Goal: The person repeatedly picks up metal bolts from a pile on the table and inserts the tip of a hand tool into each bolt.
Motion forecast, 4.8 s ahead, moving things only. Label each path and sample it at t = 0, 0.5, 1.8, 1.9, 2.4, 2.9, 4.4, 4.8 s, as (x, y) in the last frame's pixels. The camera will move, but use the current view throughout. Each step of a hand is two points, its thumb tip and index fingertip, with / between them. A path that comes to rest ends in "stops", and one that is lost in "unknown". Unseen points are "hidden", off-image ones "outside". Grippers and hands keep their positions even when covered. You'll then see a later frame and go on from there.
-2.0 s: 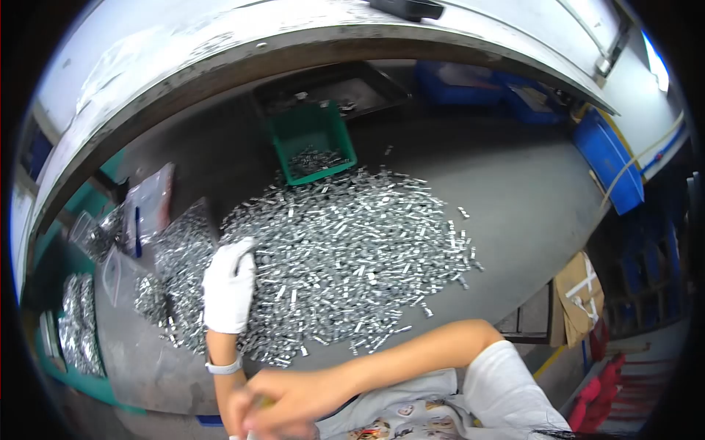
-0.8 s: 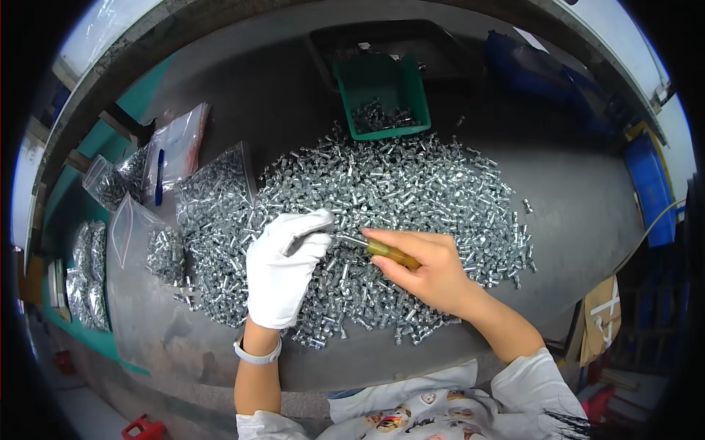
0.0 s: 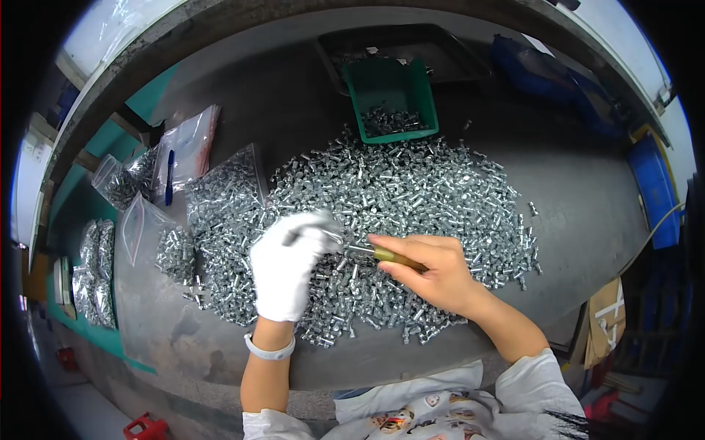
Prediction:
yellow-handled hand tool: (388, 255) (391, 253) (387, 265) (387, 265) (383, 272) (413, 230) (390, 259) (387, 255)
left hand: (319, 232)/(322, 216) (296, 224)/(289, 214) (337, 230)/(347, 218) (341, 233)/(350, 221) (354, 242)/(359, 223) (275, 211)/(277, 204) (330, 231)/(343, 234) (335, 236)/(345, 237)
right hand: (385, 267)/(372, 238) (385, 265)/(374, 236) (381, 277)/(369, 247) (381, 277)/(370, 249) (380, 282)/(369, 260) (403, 235)/(393, 218) (381, 272)/(372, 247) (387, 265)/(378, 237)

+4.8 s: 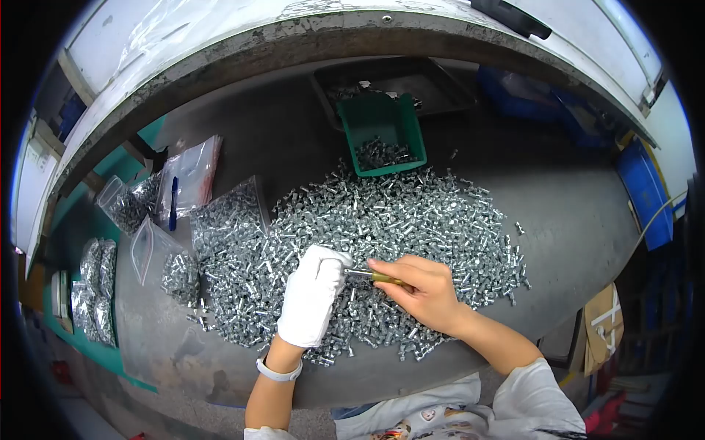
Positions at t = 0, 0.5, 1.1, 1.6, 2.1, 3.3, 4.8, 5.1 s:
yellow-handled hand tool: (381, 277) (386, 276) (387, 280) (395, 272) (393, 271) (391, 280) (382, 281) (429, 284)
left hand: (334, 262)/(343, 262) (334, 258)/(344, 263) (348, 271)/(341, 279) (207, 238)/(243, 239) (260, 244)/(259, 242) (353, 279)/(353, 264) (220, 235)/(246, 268) (241, 212)/(271, 216)
right hand: (381, 287)/(372, 262) (382, 288)/(372, 263) (384, 282)/(374, 265) (386, 278)/(375, 268) (384, 276)/(372, 266) (383, 287)/(380, 268) (377, 293)/(377, 277) (421, 291)/(417, 275)

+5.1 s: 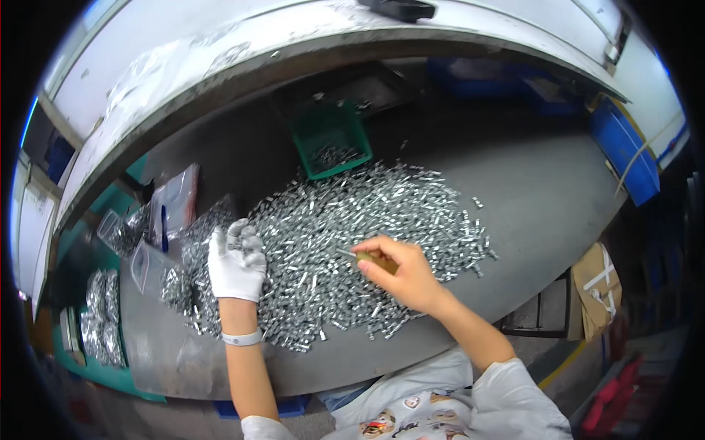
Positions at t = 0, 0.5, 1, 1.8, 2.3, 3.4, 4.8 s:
yellow-handled hand tool: (369, 260) (462, 354) (437, 369) (433, 356) (425, 349) (448, 349) (476, 396)
left hand: (213, 222)/(236, 222) (284, 113)/(309, 113) (314, 129)/(318, 125) (319, 205)/(322, 188) (313, 217)/(318, 202) (333, 253)/(339, 238) (309, 266)/(321, 254)
right hand: (362, 267)/(358, 253) (444, 349)/(456, 351) (440, 373)/(447, 349) (443, 370)/(435, 348) (431, 362)/(426, 348) (451, 367)/(448, 349) (465, 411)/(484, 397)

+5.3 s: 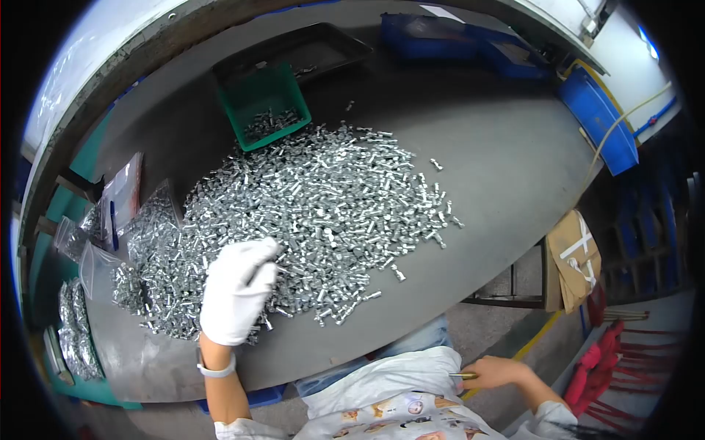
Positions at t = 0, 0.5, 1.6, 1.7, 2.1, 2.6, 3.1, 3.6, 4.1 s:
yellow-handled hand tool: (466, 375) (443, 285) (377, 231) stops
left hand: (269, 266)/(271, 247) (284, 272)/(288, 251) (277, 269)/(287, 244) (277, 266)/(286, 244) (267, 245)/(264, 227) (269, 245)/(266, 227) (255, 233)/(254, 220) (273, 249)/(274, 234) (284, 261)/(291, 247)
right hand: (458, 390)/(460, 377) (434, 298)/(415, 275) (412, 301)/(427, 277) (408, 284)/(420, 256) (390, 278)/(395, 264) (396, 236)/(394, 217) (389, 222)/(377, 206) (427, 234)/(418, 220) (349, 316)/(347, 300)

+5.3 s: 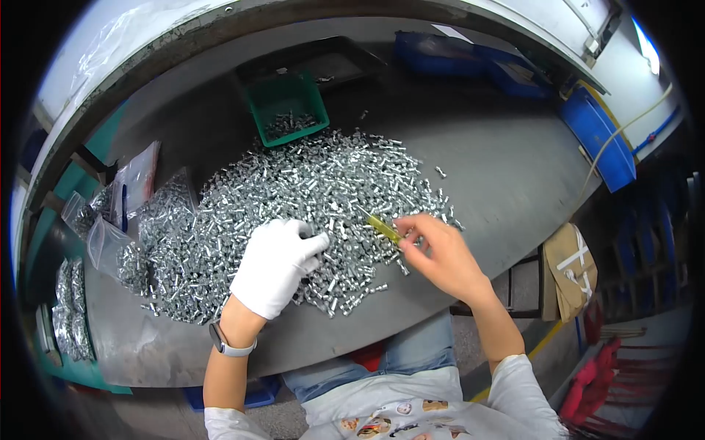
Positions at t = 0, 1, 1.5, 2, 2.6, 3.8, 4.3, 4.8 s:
yellow-handled hand tool: (382, 228) (333, 221) (340, 235) (342, 231) (352, 201) (155, 317) hidden hidden
left hand: (313, 260)/(323, 244) (276, 222)/(274, 212) (282, 227)/(282, 218) (276, 225)/(274, 215) (266, 186)/(264, 175) (257, 192)/(257, 181) unknown
right hand: (402, 245)/(400, 228) (327, 222)/(317, 208) (340, 234)/(323, 215) (333, 228)/(326, 221) (351, 198)/(343, 193) unknown

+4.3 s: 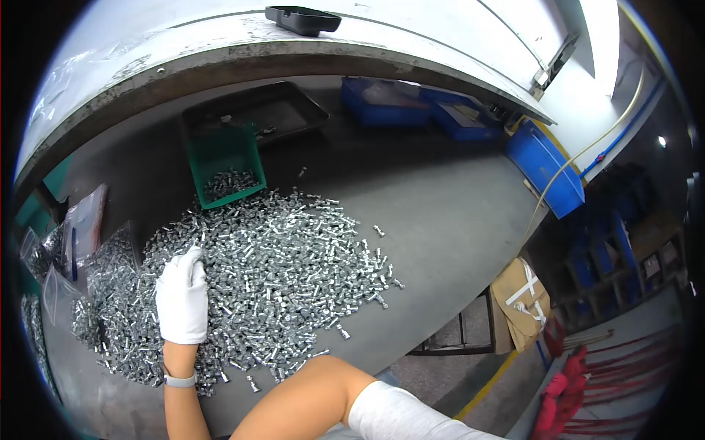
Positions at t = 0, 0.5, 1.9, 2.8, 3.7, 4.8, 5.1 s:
yellow-handled hand tool: hidden hidden (256, 265) (260, 282) (281, 239) (272, 251) (270, 253)

